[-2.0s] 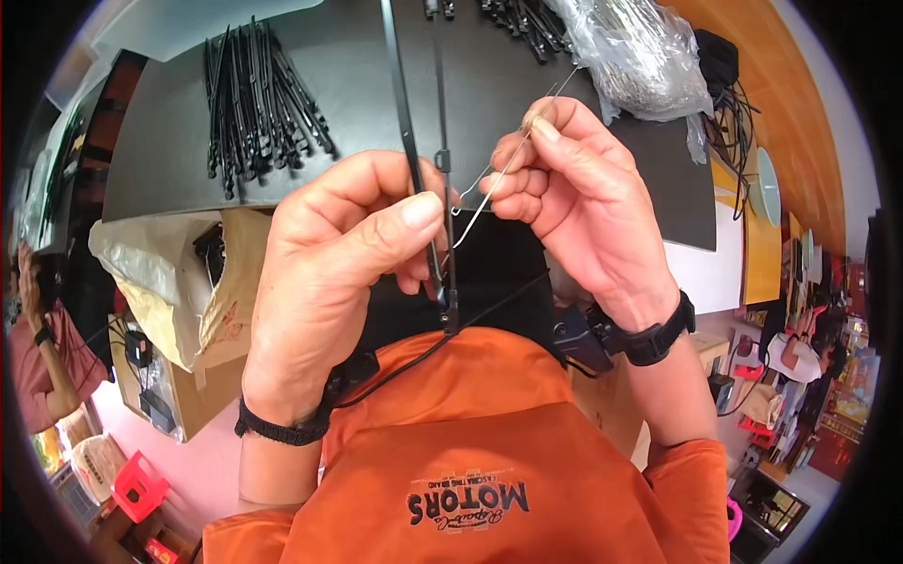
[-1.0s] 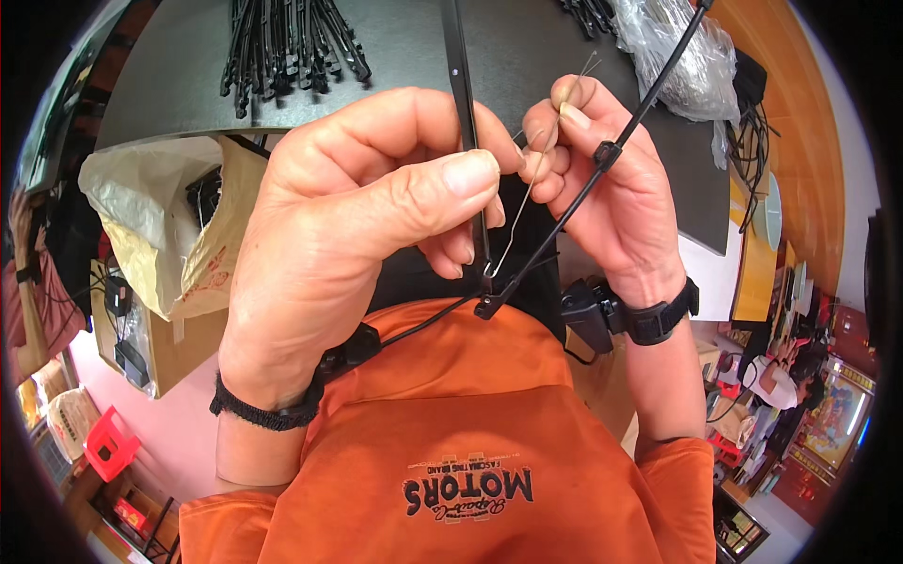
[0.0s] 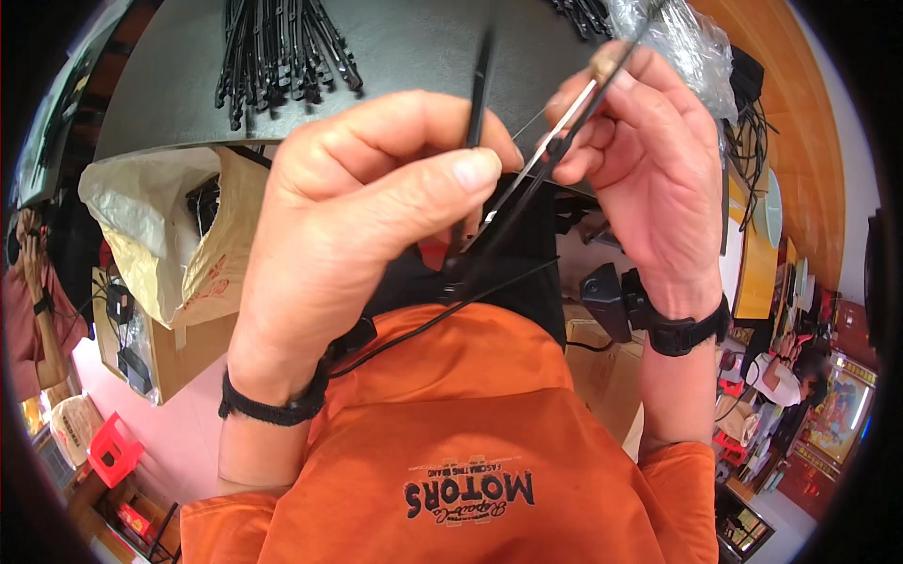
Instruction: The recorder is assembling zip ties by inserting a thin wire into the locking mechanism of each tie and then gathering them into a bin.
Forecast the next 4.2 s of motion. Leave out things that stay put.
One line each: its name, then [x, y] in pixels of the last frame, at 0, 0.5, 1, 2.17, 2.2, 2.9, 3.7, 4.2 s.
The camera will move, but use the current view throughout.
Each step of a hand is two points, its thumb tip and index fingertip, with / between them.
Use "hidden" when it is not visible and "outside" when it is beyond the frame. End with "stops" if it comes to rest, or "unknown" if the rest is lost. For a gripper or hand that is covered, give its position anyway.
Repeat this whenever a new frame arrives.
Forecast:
black hinged tie rod: [476, 134] [479, 119] [465, 106] [485, 116] [487, 116] [496, 129] [522, 139] [550, 132]
thin hooked silver wire: [546, 144] [544, 89] [547, 85] [567, 98] [567, 100] [572, 111] [586, 145] [566, 118]
thin hooked silver wire: [533, 121] [530, 116] hidden hidden hidden [536, 123] [551, 113] [543, 110]
left hand: [479, 152]/[494, 151] [486, 155]/[488, 169] [486, 148]/[477, 146] [501, 160]/[486, 159] [500, 164]/[485, 162] [503, 177]/[488, 178] [510, 184]/[513, 195] [532, 209]/[545, 201]
right hand: [620, 67]/[583, 62] [596, 53]/[556, 52] [582, 78]/[541, 87] [599, 93]/[567, 90] [598, 96]/[566, 92] [577, 108]/[556, 97] [574, 152]/[569, 144] [576, 122]/[563, 134]

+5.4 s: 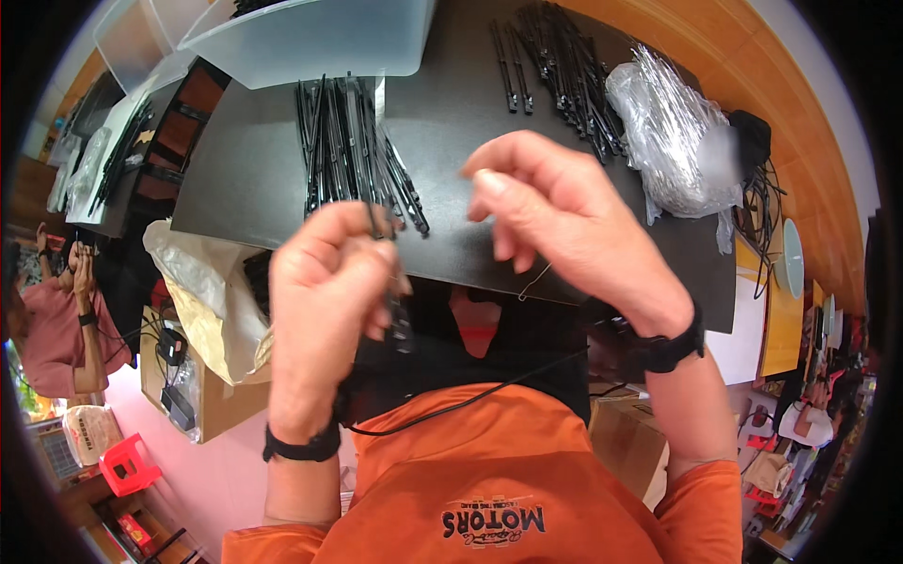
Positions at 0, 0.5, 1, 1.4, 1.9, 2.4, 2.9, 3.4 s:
black hinged tie rod: [381, 219] [303, 158] hidden hidden hidden hidden hidden hidden
thin hooked silver wire: [384, 219] [305, 158] hidden hidden hidden hidden hidden hidden
thin hooked silver wire: [553, 257] [571, 242] [571, 242] [571, 242] [574, 249] [566, 257] [613, 271] [577, 308]
black hinged tie rod: [504, 68] [504, 68] [511, 66] [498, 222] [474, 293] [514, 293] [500, 280] [519, 296]
left hand: [388, 246]/[396, 237] [322, 181]/[310, 175] [432, 227]/[437, 222] [497, 219]/[518, 232] [480, 314]/[479, 329] [526, 318]/[532, 326] [515, 313]/[519, 305] [529, 322]/[534, 321]
right hand: [485, 185]/[481, 203] [562, 127]/[574, 126] [518, 114]/[535, 124] [556, 314]/[556, 349] [548, 334]/[556, 266] [577, 315]/[585, 279] [619, 262]/[602, 270] [600, 286]/[582, 294]

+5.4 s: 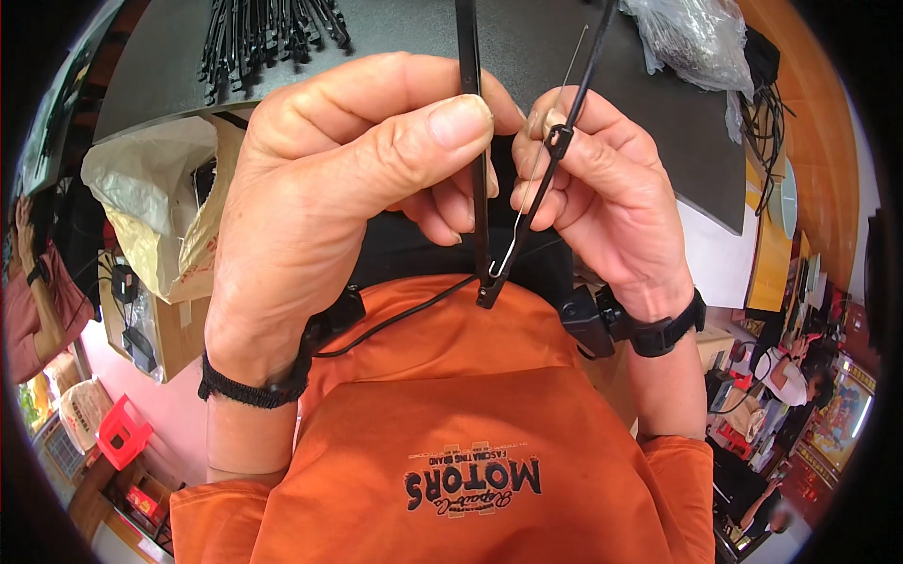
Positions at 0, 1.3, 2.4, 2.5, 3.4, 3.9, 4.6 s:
thin hooked silver wire: [539, 152] [539, 145] [552, 20] [549, 24] [542, 60] [541, 69] [545, 74]
black hinged tie rod: [474, 113] [475, 85] [467, 68] [463, 67] [473, 91] [470, 95] [474, 88]
left hand: [461, 93]/[493, 104] [465, 98]/[494, 103] [481, 97]/[478, 121] [480, 108]/[473, 124] [472, 152]/[462, 145] [477, 142]/[461, 150] [467, 136]/[470, 153]
right hand: [568, 117]/[536, 120] [585, 93]/[556, 97] [561, 44]/[521, 72] [565, 40]/[521, 62] [539, 56]/[504, 55] [537, 64]/[509, 64] [530, 86]/[525, 80]

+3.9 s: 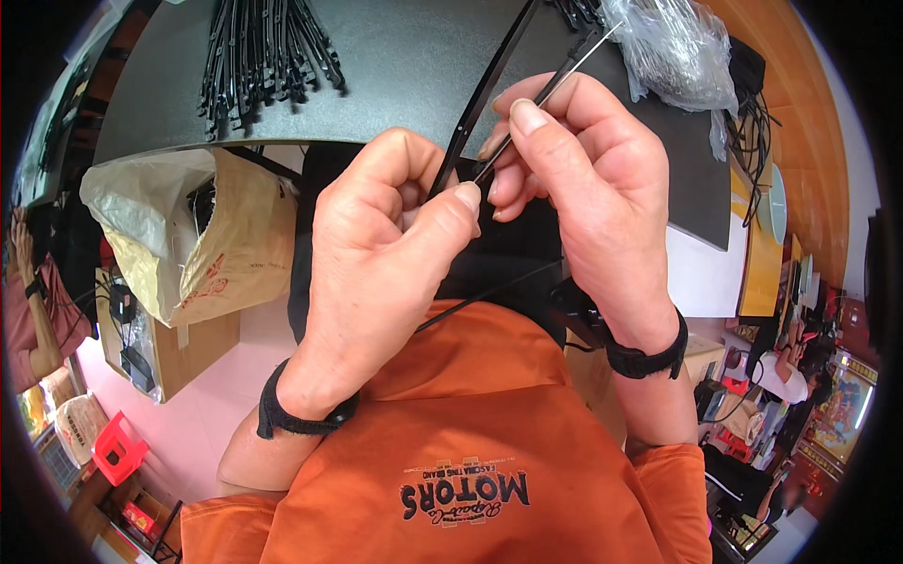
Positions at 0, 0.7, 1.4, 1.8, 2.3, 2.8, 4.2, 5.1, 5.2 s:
thin hooked silver wire: [526, 120] [531, 128] [290, 69] [219, 63] hidden hidden hidden hidden hidden
black hinged tie rod: [460, 141] [464, 137] [286, 70] [216, 63] hidden hidden hidden hidden hidden
black hinged tie rod: hidden hidden hidden hidden outside [512, 34] [472, 62] stops
left hand: [467, 187]/[453, 193] [458, 183]/[461, 197] [309, 112]/[299, 158] [229, 55]/[215, 96] [241, 28]/[233, 56] [490, 48]/[499, 91] [492, 96]/[483, 115] [492, 93]/[478, 121] [493, 92]/[473, 120]
right hand: [523, 111]/[497, 109] [516, 137]/[512, 128] [529, 55]/[518, 48] outside outside [550, 107]/[578, 136] [688, 33]/[702, 43] [706, 37]/[716, 55] [709, 40]/[720, 58]

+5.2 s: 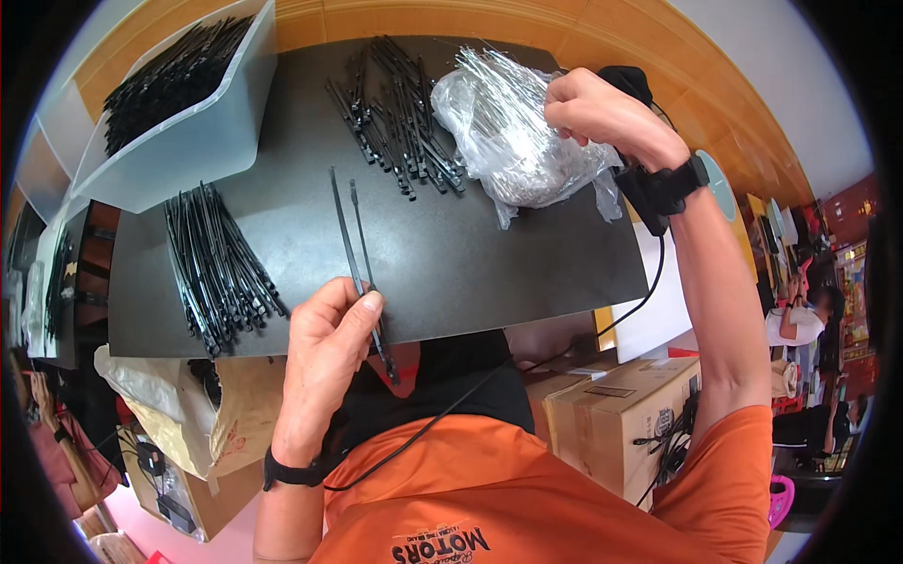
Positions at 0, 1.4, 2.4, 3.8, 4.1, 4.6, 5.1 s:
black hinged tie rod: [360, 274] [324, 319] [325, 350] [327, 355] [327, 355] [319, 356] [320, 347]
thin hooked silver wire: [545, 109] [386, 305] [382, 351] [383, 352] [386, 349] [394, 356] [392, 337]
left hand: [379, 293]/[375, 316] [331, 330]/[355, 324] [328, 365]/[354, 348] [330, 370]/[358, 352] [331, 370]/[358, 354] [323, 374]/[353, 354] [309, 345]/[342, 335]
right hand: [558, 119]/[575, 130] [391, 309]/[383, 312] [387, 364]/[390, 362] [388, 358]/[390, 354] [392, 355]/[392, 351] [396, 336]/[396, 344] [399, 325]/[396, 342]

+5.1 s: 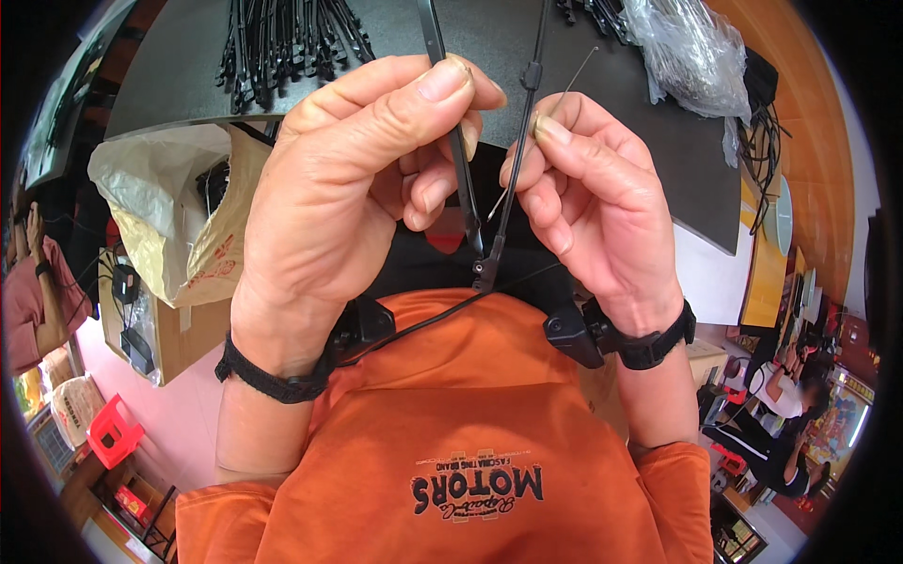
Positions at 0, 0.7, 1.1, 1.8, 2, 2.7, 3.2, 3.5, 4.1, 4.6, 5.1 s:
black hinged tie rod: [446, 87] [423, 92] [458, 93] [470, 83] [457, 85] [498, 112] [517, 129] [518, 133] [483, 72] [234, 16] [236, 8]
thin hooked silver wire: [540, 127] [511, 137] [533, 122] [529, 83] [541, 85] [564, 117] [579, 140] [585, 127] [527, 66] [240, 11] hidden
left hand: [442, 66]/[480, 90] [401, 59]/[456, 77] [467, 115]/[481, 119] [492, 128]/[493, 149] [487, 119]/[481, 128] [488, 146]/[482, 158] [506, 159]/[514, 189] [516, 176]/[528, 202] [523, 154]/[520, 172] [254, 26]/[255, 37] [295, 28]/[276, 30]
right hand: [558, 114]/[544, 136] [531, 120]/[520, 141] [550, 102]/[527, 113] [548, 106]/[529, 123] [543, 110]/[531, 129] [562, 112]/[549, 123] [572, 139]/[570, 153] [625, 113]/[572, 142] [543, 51]/[524, 100] outside outside

